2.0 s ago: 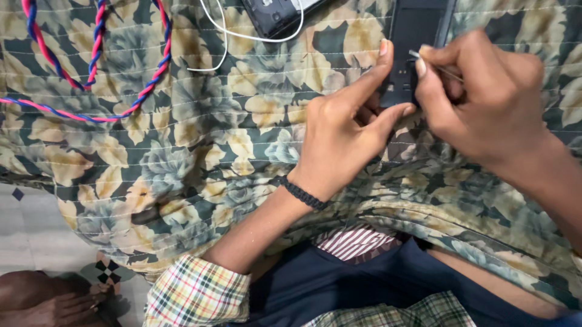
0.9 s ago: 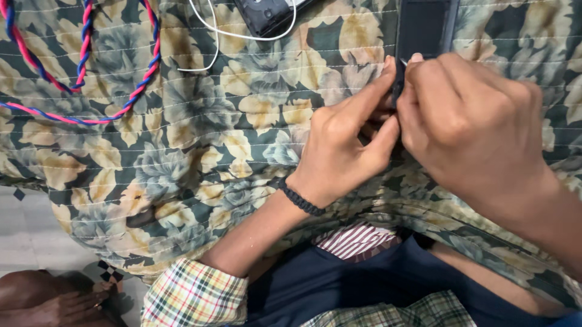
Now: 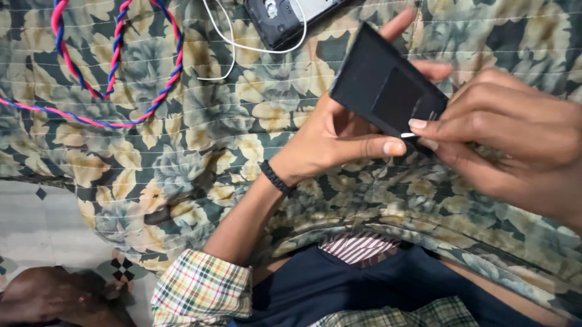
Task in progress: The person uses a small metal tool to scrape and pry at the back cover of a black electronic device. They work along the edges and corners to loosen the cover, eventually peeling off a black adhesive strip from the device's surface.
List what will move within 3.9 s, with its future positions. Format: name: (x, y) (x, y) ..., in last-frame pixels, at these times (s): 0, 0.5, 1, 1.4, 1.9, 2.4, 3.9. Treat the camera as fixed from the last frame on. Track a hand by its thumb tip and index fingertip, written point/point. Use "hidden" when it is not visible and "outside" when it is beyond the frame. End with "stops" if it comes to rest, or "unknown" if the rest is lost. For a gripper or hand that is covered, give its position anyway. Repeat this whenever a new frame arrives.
black phone back cover: (397, 93) (403, 99) (398, 106) (388, 100) (383, 95) (386, 97) (380, 107)
small green-handled screwdriver: (423, 135) (436, 127) (464, 135) (457, 132) (453, 124) (468, 125) (434, 139)
left hand: (403, 148)/(399, 26) (412, 143)/(406, 74) (415, 144)/(399, 89) (410, 138)/(381, 84) (405, 135)/(375, 83) (409, 135)/(377, 85) (403, 144)/(379, 92)
right hand: (439, 152)/(433, 141) (450, 145)/(449, 129) (442, 151)/(440, 135) (433, 140)/(435, 122) (430, 126)/(434, 114) (438, 127)/(438, 116) (414, 133)/(424, 120)

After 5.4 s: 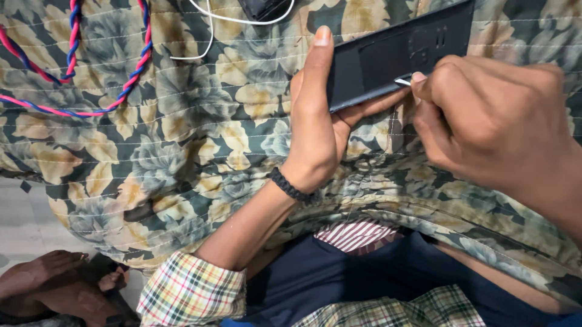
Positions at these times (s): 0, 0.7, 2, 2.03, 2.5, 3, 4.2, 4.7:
black phone back cover: (398, 56) (393, 60) (420, 95) (420, 95) (423, 94) (433, 97) (418, 91) (431, 43)
small green-handled screwdriver: (415, 87) (400, 89) (452, 119) (452, 118) (511, 59) (410, 95) (420, 94) (441, 74)
left hand: (315, 38)/(374, 47) (313, 40)/(369, 46) (350, 47)/(409, 57) (350, 48)/(408, 58) (349, 46)/(405, 65) (360, 54)/(407, 61) (350, 40)/(389, 51) (381, 93)/(362, 24)
right hand: (419, 98)/(449, 108) (406, 99)/(428, 100) (459, 138)/(457, 123) (459, 136)/(456, 122) (468, 102)/(478, 58) (431, 94)/(400, 82) (434, 97)/(435, 82) (404, 79)/(422, 69)

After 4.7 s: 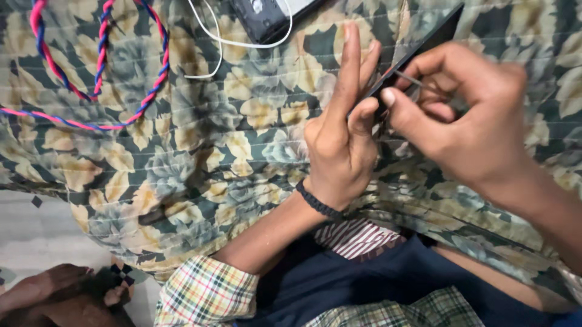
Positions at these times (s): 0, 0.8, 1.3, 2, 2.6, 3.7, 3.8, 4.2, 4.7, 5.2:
black phone back cover: (414, 60) (387, 63) (382, 68) (387, 68) (388, 74) (389, 75) (389, 75) (387, 73) (383, 53) (381, 54)
small green-handled screwdriver: (426, 87) (549, 66) (450, 53) (475, 63) (477, 73) (474, 77) (473, 77) (475, 77) (450, 96) (414, 117)
left hand: (371, 105)/(352, 45) (324, 76)/(333, 30) (345, 72)/(353, 51) (346, 75)/(358, 54) (342, 75)/(342, 42) (339, 74)/(350, 52) (339, 74)/(349, 52) (340, 73)/(342, 40) (354, 94)/(342, 38) (368, 109)/(347, 50)
right hand: (393, 92)/(408, 82) (496, 45)/(505, 35) (463, 72)/(446, 46) (464, 76)/(472, 60) (469, 85)/(472, 63) (461, 89)/(462, 63) (461, 91)/(462, 68) (466, 92)/(464, 68) (437, 104)/(441, 80) (399, 120)/(408, 103)

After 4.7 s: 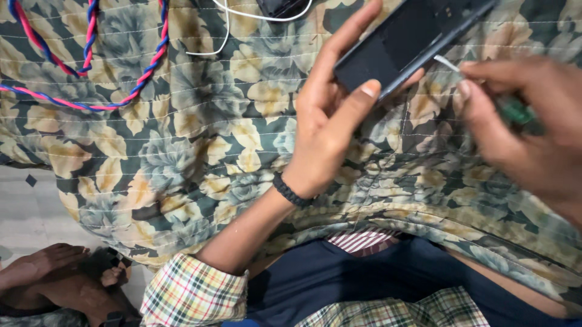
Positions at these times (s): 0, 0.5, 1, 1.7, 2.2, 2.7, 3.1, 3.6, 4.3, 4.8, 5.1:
black phone back cover: (414, 35) (411, 36) (410, 51) (406, 50) (389, 53) (394, 50) (397, 50) (394, 50) (396, 49) (404, 51) (397, 50)
small green-handled screwdriver: (480, 89) (439, 110) (425, 107) (432, 125) (416, 121) (430, 124) (429, 119) (432, 122) (433, 116) (437, 121) (430, 117)
left hand: (376, 82)/(366, 16) (391, 99)/(370, 31) (360, 86)/(367, 49) (365, 93)/(366, 54) (362, 97)/(358, 58) (358, 91)/(343, 47) (362, 91)/(349, 48) (359, 89)/(346, 46) (364, 92)/(351, 48) (371, 92)/(357, 52) (366, 90)/(352, 45)
right hand: (464, 97)/(472, 70) (422, 113)/(434, 94) (414, 114)/(433, 105) (412, 126)/(428, 109) (398, 113)/(414, 106) (413, 122)/(429, 107) (411, 120)/(425, 104) (415, 125)/(433, 110) (418, 127)/(432, 106) (414, 126)/(426, 102) (411, 129)/(426, 110)

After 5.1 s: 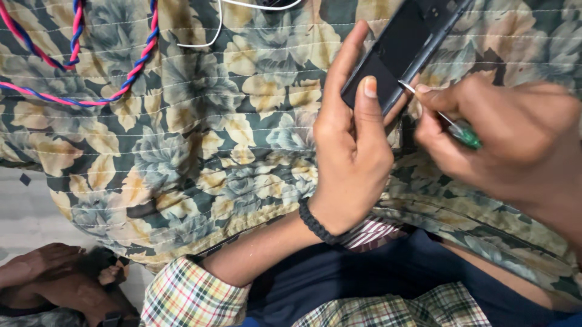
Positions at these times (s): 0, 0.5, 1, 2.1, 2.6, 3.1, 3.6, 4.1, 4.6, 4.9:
black phone back cover: (407, 41) (408, 39) (410, 41) (412, 57) (415, 52) (410, 50) (408, 51) (410, 52) (412, 55) (412, 57)
small green-handled screwdriver: (439, 114) (449, 98) (444, 115) (445, 118) (445, 123) (431, 121) (421, 122) (418, 117) stops
left hand: (373, 84)/(359, 35) (370, 82)/(358, 36) (371, 83)/(359, 38) (369, 93)/(361, 45) (376, 91)/(366, 44) (370, 92)/(364, 46) (369, 95)/(364, 53) (374, 98)/(368, 63) (377, 102)/(374, 72) (379, 104)/(374, 76)
right hand: (418, 125)/(435, 106) (430, 105)/(454, 95) (424, 120)/(437, 101) (427, 122)/(447, 101) (426, 123)/(443, 107) (416, 123)/(435, 113) (408, 121)/(426, 113) (399, 110)/(421, 108) (396, 109)/(416, 104) (395, 109)/(413, 102)

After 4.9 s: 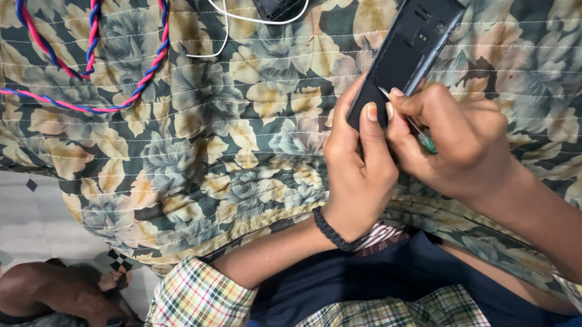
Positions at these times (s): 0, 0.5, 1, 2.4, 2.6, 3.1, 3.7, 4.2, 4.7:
black phone back cover: (405, 64) (405, 65) (414, 68) (399, 54) (399, 53) (400, 52) (388, 36) (407, 17) (387, 28)
small green-handled screwdriver: (409, 121) (407, 121) (445, 66) (428, 123) (425, 121) (419, 120) (414, 98) (449, 78) (415, 76)
left hand: (374, 108)/(370, 82) (374, 113)/(372, 86) (393, 121)/(389, 81) (369, 100)/(377, 72) (368, 100)/(382, 78) (368, 100)/(378, 77) (349, 75)/(362, 54) (381, 70)/(392, 73) (390, 79)/(387, 97)
right hand: (390, 113)/(406, 105) (389, 113)/(405, 105) (423, 57)/(445, 56) (409, 121)/(424, 111) (408, 121)/(422, 108) (403, 114)/(422, 110) (394, 91)/(413, 82) (442, 80)/(458, 78) (445, 82)/(438, 70)

